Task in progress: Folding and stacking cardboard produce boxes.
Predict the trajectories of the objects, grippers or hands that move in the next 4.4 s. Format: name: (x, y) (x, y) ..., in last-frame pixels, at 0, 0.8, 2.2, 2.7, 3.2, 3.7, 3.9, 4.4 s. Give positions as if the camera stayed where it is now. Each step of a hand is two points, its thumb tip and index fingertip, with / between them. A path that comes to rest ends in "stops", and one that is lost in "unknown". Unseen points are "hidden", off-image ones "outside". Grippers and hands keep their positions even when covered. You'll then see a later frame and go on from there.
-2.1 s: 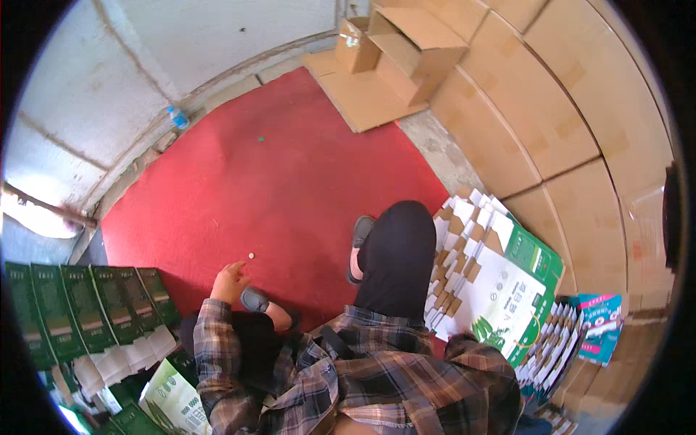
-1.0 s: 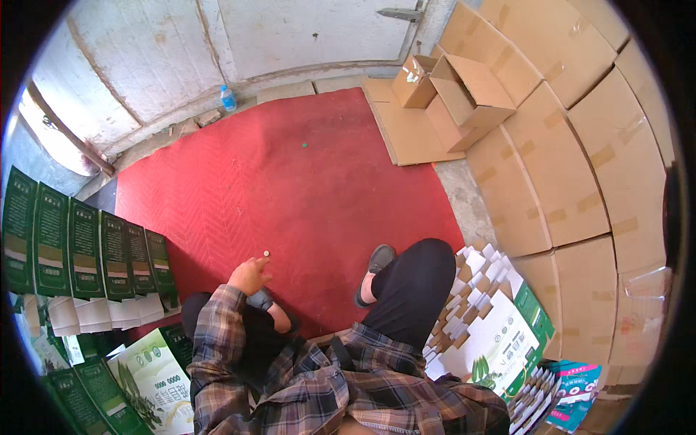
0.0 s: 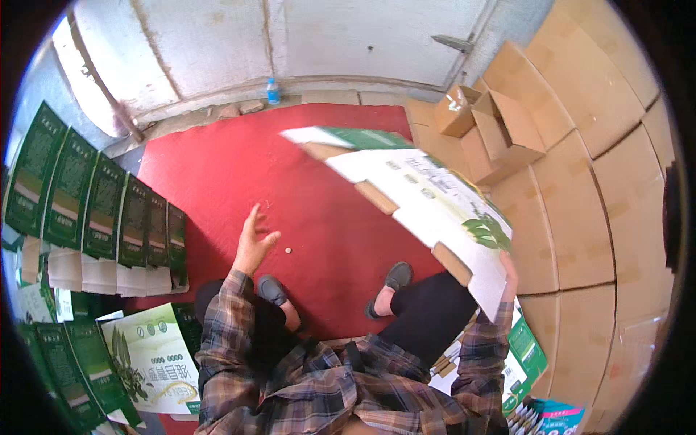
green and white produce box with yellow handles: (419, 201) (332, 228) (334, 227) (332, 225) (335, 232) (323, 229) stops
left hand: (278, 235)/(264, 204) (239, 219)/(244, 214) (238, 224)/(237, 215) (240, 207)/(233, 179) (287, 248)/(281, 231) (290, 250)/(283, 226) (245, 236)/(221, 217) (288, 236)/(274, 210)
right hand: (505, 248)/(488, 238) (451, 193)/(445, 193) (423, 207)/(424, 196) (413, 227)/(412, 218) (415, 231)/(415, 220) (388, 229)/(384, 216) (388, 228)/(385, 215) (385, 225)/(384, 207)

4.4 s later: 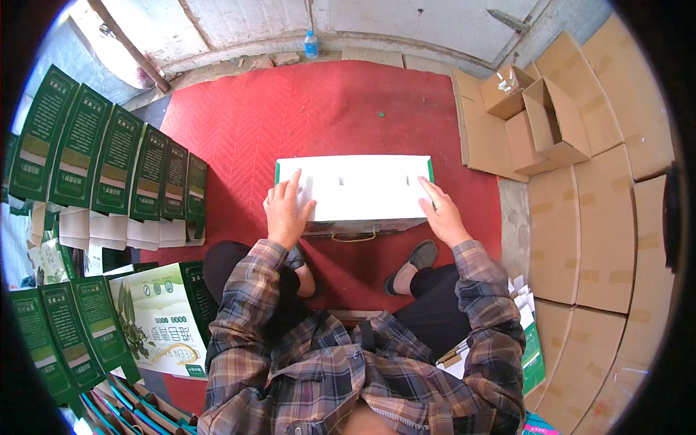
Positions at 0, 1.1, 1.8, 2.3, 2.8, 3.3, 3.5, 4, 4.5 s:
green and white produce box with yellow handles: (353, 192) (354, 201) (361, 199) (365, 201) (362, 209) stops
left hand: (311, 199)/(297, 169) (311, 210)/(303, 187) (285, 202)/(279, 187) (290, 211)/(294, 210) (295, 206)/(289, 195) (304, 227)/(293, 199) (309, 223)/(297, 203) (304, 212)/(297, 194) (325, 236)/(327, 205)
right hand: (418, 200)/(419, 179) (425, 199)/(432, 179) (445, 192)/(435, 198) (432, 219)/(431, 210) (437, 213)/(435, 216) (424, 223)/(427, 216) (426, 212)/(428, 206) (419, 219)/(425, 199) (412, 238)/(408, 206)

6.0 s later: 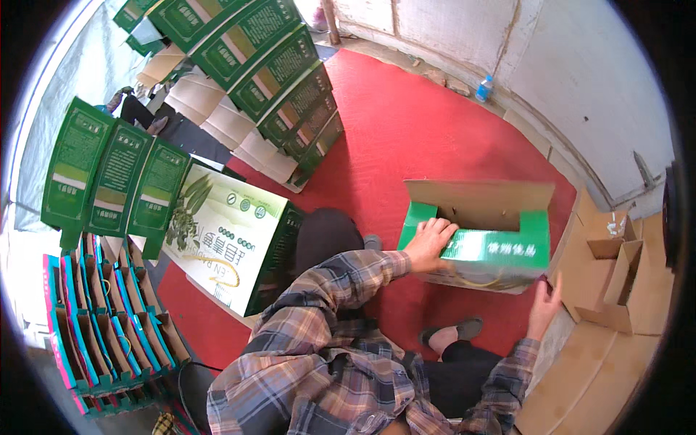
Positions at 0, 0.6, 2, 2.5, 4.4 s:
green and white produce box with yellow handles: (478, 239) (348, 142) (202, 229) (183, 230) (183, 230)
left hand: (448, 264)/(456, 224) (250, 215)/(278, 189) (161, 276)/(165, 261) (297, 278)/(290, 252) (305, 269)/(298, 260)
right hand: (542, 281)/(556, 270) (535, 281)/(541, 271) (521, 288)/(527, 277) (539, 289)/(544, 278) (545, 289)/(547, 282)

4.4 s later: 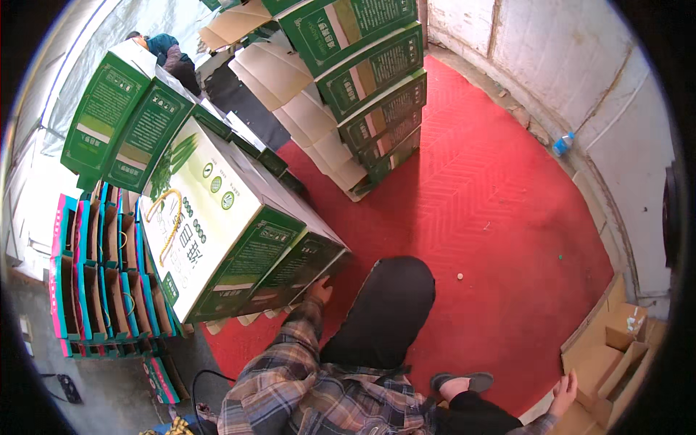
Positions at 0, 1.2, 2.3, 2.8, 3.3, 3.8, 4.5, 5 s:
green and white produce box with yellow handles: hidden outside outside outside outside (538, 372) (514, 336) (522, 332)
left hand: (333, 284)/(328, 271) (468, 291)/(488, 283) (450, 303)/(465, 291) (454, 309)/(470, 297) (471, 298)/(486, 279) (487, 251)/(495, 228) (474, 250)/(479, 243) (479, 270)/(489, 255)
right hand: (565, 376)/(570, 369) outside outside outside outside outside (585, 382)/(581, 376) (583, 374)/(582, 364)

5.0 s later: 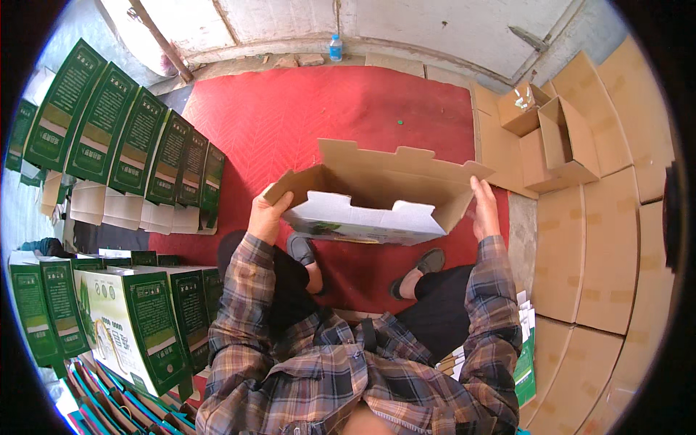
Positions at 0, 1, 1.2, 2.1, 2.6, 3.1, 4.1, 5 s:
left hand: (295, 193)/(296, 178) (277, 188)/(276, 178) (264, 185)/(247, 170) (314, 216)/(317, 202) (322, 210)/(320, 191) (329, 230)/(309, 192) (344, 236)/(341, 209) (294, 193)/(301, 183)
right hand: (475, 176)/(470, 172) (455, 201)/(464, 182) (459, 200)/(458, 191) (459, 217)/(458, 207) (437, 212)/(431, 203) (436, 211)/(429, 203) (407, 235)/(408, 209) (461, 200)/(451, 199)

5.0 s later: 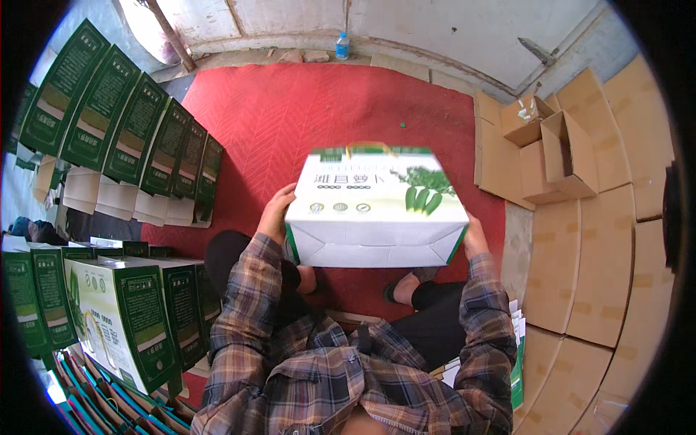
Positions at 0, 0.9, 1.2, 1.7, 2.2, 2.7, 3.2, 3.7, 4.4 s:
green and white produce box with yellow handles: (375, 204) (369, 198) (365, 215) (362, 215) (362, 213) (362, 212) (363, 211) (364, 206) (335, 141)
left hand: (292, 190)/(299, 181) (295, 202)/(298, 193) (290, 208)/(289, 194) (303, 214)/(302, 199) (308, 205)/(299, 188) (324, 235)/(326, 203) (326, 234)/(329, 202) (339, 230)/(346, 201) (334, 204)/(295, 168)
right hand: (459, 206)/(449, 204) (435, 218)/(431, 215) (436, 225)/(433, 214) (428, 217)/(425, 212) (418, 225)/(427, 205) (410, 242)/(411, 210) (410, 242)/(411, 209) (414, 240)/(415, 204) (481, 181)/(488, 170)

